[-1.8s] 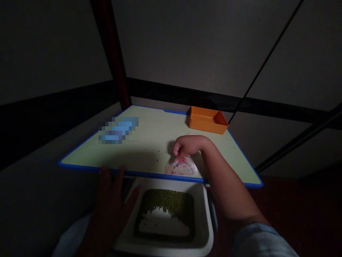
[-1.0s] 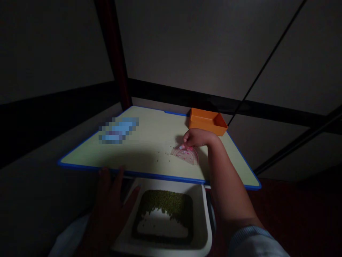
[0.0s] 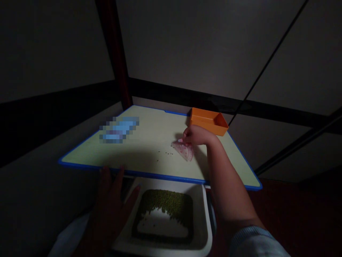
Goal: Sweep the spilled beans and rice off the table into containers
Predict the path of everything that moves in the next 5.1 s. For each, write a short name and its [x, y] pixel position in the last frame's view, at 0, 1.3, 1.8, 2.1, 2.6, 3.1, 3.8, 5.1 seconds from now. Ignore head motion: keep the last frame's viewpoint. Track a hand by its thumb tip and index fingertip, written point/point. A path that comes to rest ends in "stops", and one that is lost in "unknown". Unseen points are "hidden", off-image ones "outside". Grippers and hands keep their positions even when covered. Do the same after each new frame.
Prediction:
clear pink protractor: [183, 150] [183, 151] [170, 157] [181, 156] [180, 161] [178, 159] [180, 160] [170, 168]
right hand: [182, 143]/[186, 146] [183, 144]/[185, 146] [167, 150]/[174, 152] [177, 151]/[184, 150] [177, 156]/[183, 155] [174, 155]/[180, 155] [178, 155]/[183, 155] [166, 162]/[173, 161]

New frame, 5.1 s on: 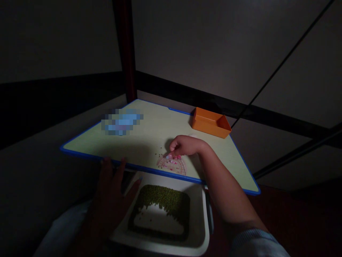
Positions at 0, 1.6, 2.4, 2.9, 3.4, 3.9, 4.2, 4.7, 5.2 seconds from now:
clear pink protractor: [172, 165] [179, 157] [172, 166] [170, 159] [179, 149] [167, 154] [176, 157] [168, 156] [183, 147]
right hand: [169, 158]/[176, 158] [176, 150]/[184, 150] [168, 159]/[175, 159] [168, 151]/[176, 154] [178, 139]/[182, 145] [164, 147]/[172, 149] [173, 151]/[181, 151] [168, 151]/[174, 152] [183, 139]/[186, 142]

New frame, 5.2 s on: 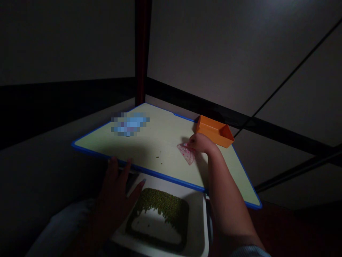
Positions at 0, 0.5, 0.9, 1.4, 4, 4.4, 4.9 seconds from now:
clear pink protractor: [186, 153] [176, 151] [166, 151] [163, 156] [200, 224] outside hidden
white plastic tub: [159, 218] [158, 217] [154, 217] [155, 218] [152, 232] outside outside
green mung beans: [162, 203] [161, 203] [157, 204] [157, 204] [153, 229] outside outside
left hand: [140, 179]/[128, 163] [140, 180]/[129, 162] [138, 180]/[126, 164] [138, 180]/[129, 163] [115, 210]/[116, 186] outside/[96, 227] outside/[68, 235]
right hand: [187, 145]/[190, 148] [176, 143]/[181, 146] [166, 142]/[169, 144] [162, 148]/[164, 150] [213, 223]/[204, 222] outside unknown

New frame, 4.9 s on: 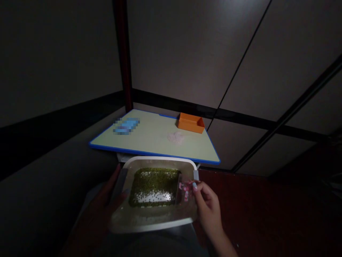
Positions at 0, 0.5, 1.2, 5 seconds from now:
clear pink protractor: [185, 191] [185, 144] [170, 101] [192, 128]
white plastic tub: [155, 193] [157, 142] [157, 108] [157, 109]
green mung beans: [153, 183] [158, 142] [158, 108] hidden
left hand: [125, 187]/[114, 169] [134, 134]/[120, 123] [145, 94]/[144, 95] unknown
right hand: [195, 189]/[194, 203] [192, 135]/[190, 145] [173, 95]/[173, 102] [194, 126]/[194, 128]

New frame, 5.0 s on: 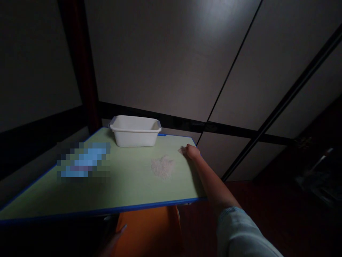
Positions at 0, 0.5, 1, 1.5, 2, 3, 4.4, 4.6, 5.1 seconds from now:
clear pink protractor: [183, 151] [167, 154] [166, 164] [166, 176] [164, 184] [190, 168] [173, 197] [181, 185] [173, 153]
orange plastic tray: hidden hidden [158, 233] [159, 237] [158, 238] [155, 239] [157, 238] [156, 239] [151, 243]
pile of white rice: [162, 166] [162, 166] [162, 171] [159, 184] [157, 194] [155, 225] [156, 226] [156, 226] [149, 228]
right hand: [186, 149]/[186, 150] [169, 152]/[170, 150] [168, 162]/[169, 161] [165, 174]/[168, 173] [164, 183]/[167, 181] [191, 163]/[192, 165] [174, 191]/[176, 195] [183, 177]/[184, 181] [175, 150]/[178, 151]

